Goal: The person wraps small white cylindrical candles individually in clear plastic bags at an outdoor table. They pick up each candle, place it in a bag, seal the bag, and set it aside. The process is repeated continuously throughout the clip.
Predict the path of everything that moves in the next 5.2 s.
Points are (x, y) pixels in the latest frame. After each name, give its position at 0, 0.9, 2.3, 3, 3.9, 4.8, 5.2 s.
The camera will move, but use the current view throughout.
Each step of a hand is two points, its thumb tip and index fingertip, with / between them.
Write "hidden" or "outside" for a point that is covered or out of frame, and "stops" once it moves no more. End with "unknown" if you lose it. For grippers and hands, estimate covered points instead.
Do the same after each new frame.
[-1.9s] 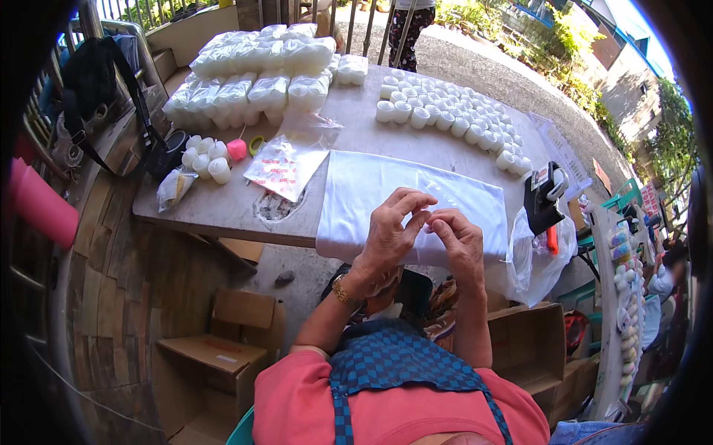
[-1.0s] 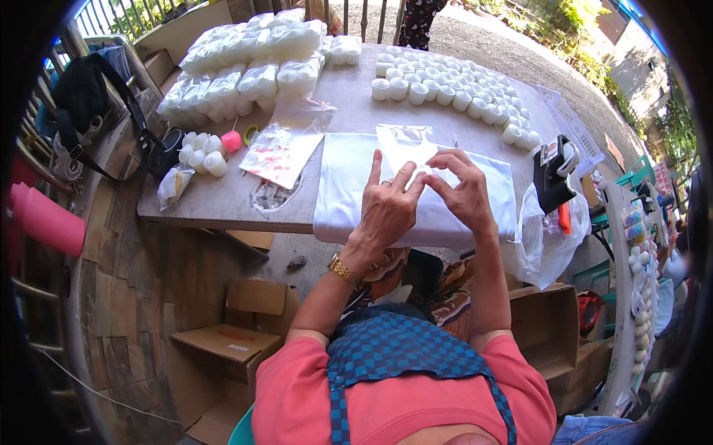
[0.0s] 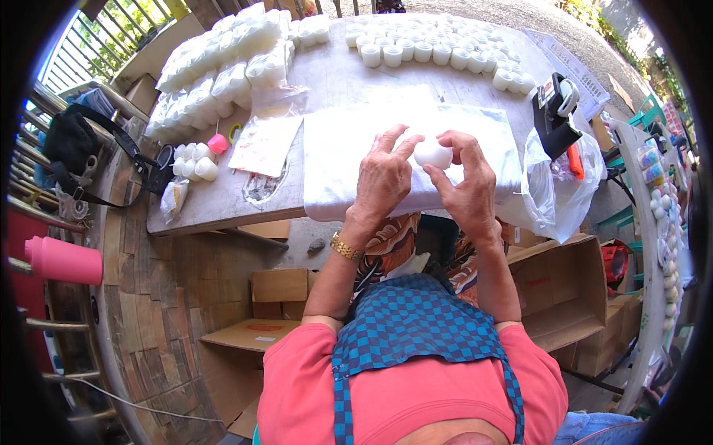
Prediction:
clear plastic bag: (410, 120) (391, 116) (385, 118) (378, 124) (369, 124) (366, 114) (364, 116)
small white candle: (372, 56) (372, 56) (429, 142) (399, 149) (384, 145) hidden hidden
small white candle: (392, 56) (392, 56) (392, 56) (392, 56) (392, 56) (420, 85) (408, 154)
left hand: (404, 161)/(417, 137) (416, 166)/(425, 133) (394, 163)/(405, 139) (381, 161)/(371, 129) (375, 155)/(369, 128) (380, 159)/(370, 128) (375, 161)/(367, 129)
right hand: (428, 168)/(441, 138) (420, 153)/(433, 141) (432, 150)/(440, 117) (406, 162)/(411, 132) (391, 148)/(394, 137) (413, 90)/(423, 76) (404, 170)/(407, 146)

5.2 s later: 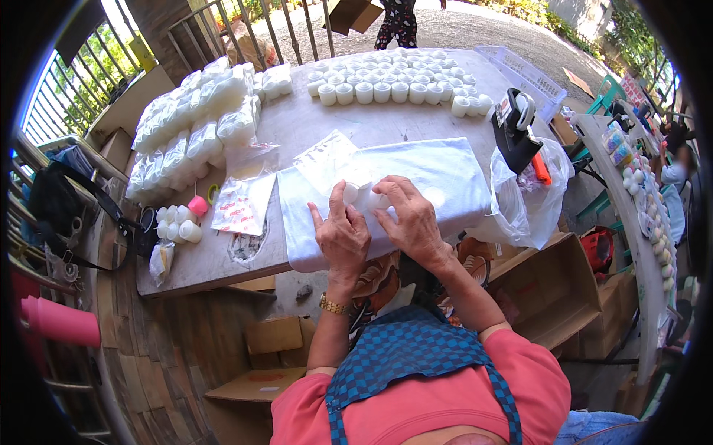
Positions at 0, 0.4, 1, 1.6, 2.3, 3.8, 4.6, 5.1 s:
small white candle: (380, 200) (370, 196) (367, 183) (366, 184) hidden hidden hidden hidden
small white candle: (328, 95) (328, 95) (328, 95) (328, 95) (359, 118) (359, 190) (370, 208) (368, 204)
small white candle: (315, 88) (315, 88) (315, 88) (315, 88) (315, 88) (315, 88) (316, 89) (356, 115)
left hand: (350, 209)/(339, 180) (350, 210)/(339, 180) (350, 212)/(341, 180) (349, 216)/(336, 183) (351, 214)/(340, 183) (347, 211)/(334, 180) (356, 225)/(345, 187) (350, 215)/(337, 180)
right hand: (378, 214)/(378, 191) (370, 205)/(373, 184) (369, 189)/(373, 163) (382, 185)/(378, 160) (356, 127)/(359, 103) (354, 186)/(359, 177) (334, 91)/(323, 85) (320, 96)/(311, 87)

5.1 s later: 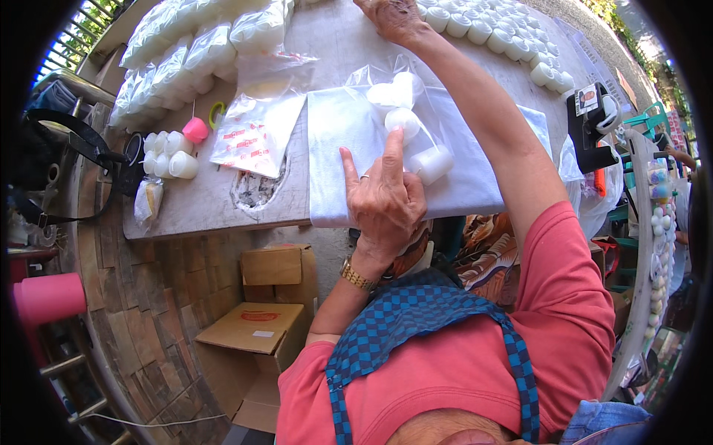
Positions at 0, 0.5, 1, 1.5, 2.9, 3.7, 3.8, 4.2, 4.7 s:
clear plastic bag: (397, 111) (416, 134) (399, 119) (403, 120) (395, 119) (409, 122) (411, 121) (411, 115) (412, 121)
small white candle: (427, 42) (498, 124) (421, 166) hidden hidden (436, 154) (434, 149) (433, 147) (431, 145)
left hand: (399, 168)/(396, 122) (401, 166)/(398, 124) (393, 162)/(389, 121) (393, 162)/(386, 123) (399, 161)/(391, 120) (428, 139)/(430, 109) (427, 142)/(433, 113) (427, 143)/(434, 117) (417, 163)/(429, 115)
right hand: (371, 10)/outside (487, 117)/(479, 107) (428, 172)/(419, 144) (425, 177)/(421, 151) (443, 134)/(454, 118) (433, 158)/(450, 127) (425, 154)/(445, 122) (429, 129)/(441, 125) (471, 92)/(470, 87)

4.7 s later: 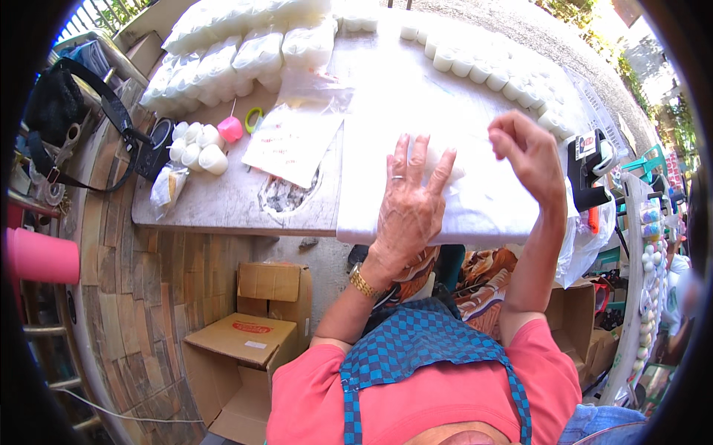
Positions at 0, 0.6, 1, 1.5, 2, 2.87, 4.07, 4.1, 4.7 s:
clear plastic bag: (435, 154) (432, 140) (433, 144) (437, 162) (424, 165) (417, 161) (416, 157) (415, 157) (401, 152)
small white candle: (410, 32) (410, 37) (482, 201) (452, 195) (445, 194) hidden hidden hidden hidden
left hand: (434, 192)/(451, 149) (435, 200)/(448, 154) (439, 191)/(436, 165) (430, 187)/(430, 187) (429, 205)/(424, 202) (418, 197)/(408, 201) (393, 104)/(383, 86) (397, 104)/(386, 87) (389, 92)/(391, 83)
right hand: (488, 133)/(487, 129) (415, 39)/(402, 25) (483, 206)/(485, 173) (446, 194)/(453, 179) (434, 194)/(445, 175) (427, 185)/(431, 165) (454, 107)/(445, 93) (446, 109)/(443, 96) (434, 113)/(435, 98)

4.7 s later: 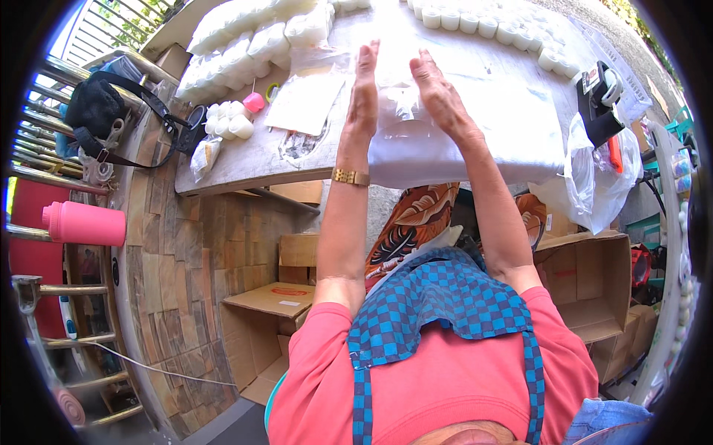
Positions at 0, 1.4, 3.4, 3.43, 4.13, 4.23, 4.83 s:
clear plastic bag: (399, 98) (411, 107) (473, 118) (472, 115) (489, 123) (495, 123) (486, 126)
left hand: (367, 46)/(382, 44) (401, 118)/(391, 125) (471, 140)/(441, 85) (476, 137)/(442, 79) (470, 141)/(457, 95) (478, 149)/(470, 100) (484, 152)/(484, 98)
right hand: (415, 58)/(427, 51) (428, 111)/(429, 98) (488, 71)/(485, 90) (497, 66)/(490, 86) (523, 116)/(507, 96) (542, 125)/(513, 95) (493, 153)/(499, 120)

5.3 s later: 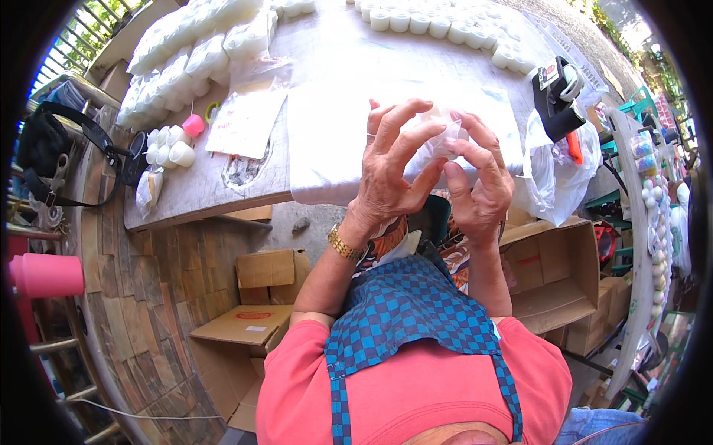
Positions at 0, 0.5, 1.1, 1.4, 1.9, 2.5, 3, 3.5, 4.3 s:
clear plastic bag: (435, 139) (436, 135) (439, 133) (440, 133) (444, 132) (443, 123) (446, 122) stops
left hand: (441, 162)/(443, 127) (441, 159)/(446, 131) (438, 154)/(449, 131) (442, 155)/(452, 133) (443, 148)/(439, 139) (446, 129)/(428, 100) (451, 133)/(444, 99) (449, 135)/(446, 95) (452, 133)/(439, 81)
right hand: (444, 161)/(453, 141) (450, 158)/(454, 148) (451, 150)/(456, 140) (454, 145)/(459, 137) (453, 135)/(465, 138) (461, 110)/(468, 97) (445, 83)/(441, 82) (453, 83)/(444, 85) (453, 92)/(448, 88)

